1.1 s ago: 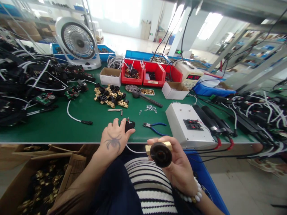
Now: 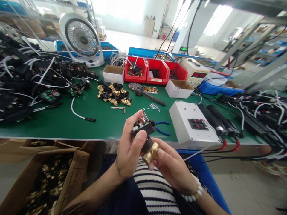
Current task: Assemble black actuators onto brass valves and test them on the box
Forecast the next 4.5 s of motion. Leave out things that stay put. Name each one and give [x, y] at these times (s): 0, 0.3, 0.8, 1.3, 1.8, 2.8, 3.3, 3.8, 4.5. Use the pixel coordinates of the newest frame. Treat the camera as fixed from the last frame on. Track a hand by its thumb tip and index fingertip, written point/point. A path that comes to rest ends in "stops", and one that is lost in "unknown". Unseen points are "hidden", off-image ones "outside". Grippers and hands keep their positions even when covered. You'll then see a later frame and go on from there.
black actuator with white cable: [143, 127] [144, 127] [149, 122] [162, 131] [137, 124] hidden hidden [142, 128] [147, 129]
brass valve with black collar: [151, 152] [151, 147] [156, 141] [170, 155] [142, 132] hidden hidden [147, 138] [154, 145]
small metal retaining clip: hidden hidden hidden hidden hidden hidden hidden [150, 111] [162, 133]
left hand: [141, 130]/[141, 112] [143, 132]/[140, 111] [156, 145]/[144, 117] [172, 157]/[158, 125] [144, 133]/[135, 121] unknown
right hand: [157, 151]/[149, 140] [150, 151]/[150, 134] [166, 132]/[157, 126] [185, 119]/[164, 121] [186, 104]/[186, 104] unknown

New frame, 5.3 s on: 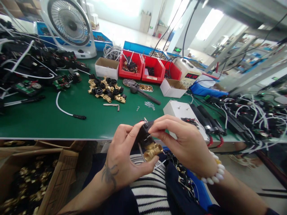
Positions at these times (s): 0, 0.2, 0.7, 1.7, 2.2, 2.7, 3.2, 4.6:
black actuator with white cable: [145, 131] [145, 132] [139, 127] [135, 125] [134, 126] [137, 126] [134, 127] [135, 122]
brass valve with black collar: [152, 151] [152, 152] [142, 141] [138, 136] [138, 137] [140, 138] [139, 138] [139, 133]
blue-handled cutting pliers: hidden hidden hidden [193, 98] [151, 129] [160, 119] hidden [147, 130]
black rubber mallet: [143, 93] [143, 93] [143, 93] [143, 93] [143, 93] [143, 93] [143, 93] [165, 98]
small metal retaining clip: [148, 136] [148, 137] [143, 129] [137, 126] [137, 127] [139, 128] hidden hidden
left hand: [153, 152]/[143, 122] [153, 152]/[145, 122] [143, 142]/[138, 121] [139, 138]/[133, 118] [139, 139]/[134, 119] [141, 140]/[136, 120] [141, 140]/[137, 121] [140, 135]/[133, 116]
right hand: [152, 130]/[150, 134] [151, 134]/[151, 140] [148, 125]/[145, 114] [173, 112]/[175, 107] [159, 129]/[155, 123] [154, 125]/[153, 123] [140, 127]/[142, 128] [169, 114]/[172, 129]

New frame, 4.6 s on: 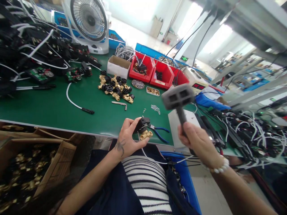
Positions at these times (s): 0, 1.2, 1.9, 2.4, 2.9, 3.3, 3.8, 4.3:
black actuator with white cable: [143, 124] [142, 126] [143, 125] [144, 123] [142, 124] [140, 124] [139, 128] [140, 130]
black rubber mallet: [179, 105] [156, 133] [159, 129] [179, 112] [157, 125] [155, 124] [148, 120] [146, 117]
left hand: [146, 137]/[142, 118] [148, 139]/[145, 119] [147, 137]/[143, 118] [147, 137]/[143, 117] [147, 136]/[143, 117] [146, 135]/[142, 116] [149, 138]/[144, 126] [148, 139]/[143, 130]
right hand: [182, 122]/[181, 136] [171, 144]/[182, 155] [173, 139]/[184, 152] [179, 130]/[184, 145] [171, 133]/[179, 147] [165, 136]/[174, 147] [148, 139]/[147, 131] [149, 141]/[143, 128]

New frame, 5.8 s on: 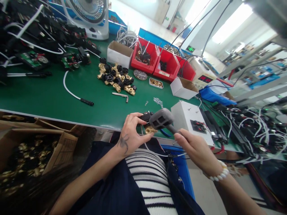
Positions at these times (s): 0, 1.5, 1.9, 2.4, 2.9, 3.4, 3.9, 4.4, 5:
black actuator with white cable: [145, 118] [148, 118] [142, 123] [142, 122] [148, 117] stops
black rubber mallet: [165, 121] [169, 92] [148, 116] [149, 114] [185, 118] [185, 114] [170, 121] [178, 115] [184, 114]
right hand: [175, 134]/[183, 145] [173, 103]/[174, 114] [151, 136]/[147, 119] [154, 130]/[152, 122] [187, 125]/[183, 141] [187, 121]/[183, 138] [176, 125]/[183, 142] [187, 118]/[185, 138] [180, 121]/[182, 139]

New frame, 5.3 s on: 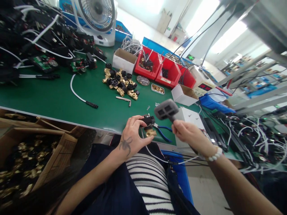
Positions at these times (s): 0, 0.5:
black rubber mallet: [169, 113] [156, 92]
right hand: [170, 118]/[172, 133] [157, 98]/[157, 92]

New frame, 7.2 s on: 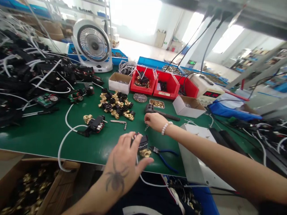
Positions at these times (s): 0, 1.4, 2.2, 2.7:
brass valve with black collar: [145, 153] [149, 160] [148, 160] [148, 157]
blue-handled cutting pliers: [165, 156] [190, 148] [162, 156] [151, 164]
left hand: [147, 153]/[138, 133] [147, 161]/[140, 154] [147, 162]/[140, 154] [151, 170]/[142, 151]
right hand: [146, 122]/[145, 121] [177, 150]/[172, 145] [170, 155]/[164, 152] [155, 163]/[142, 149]

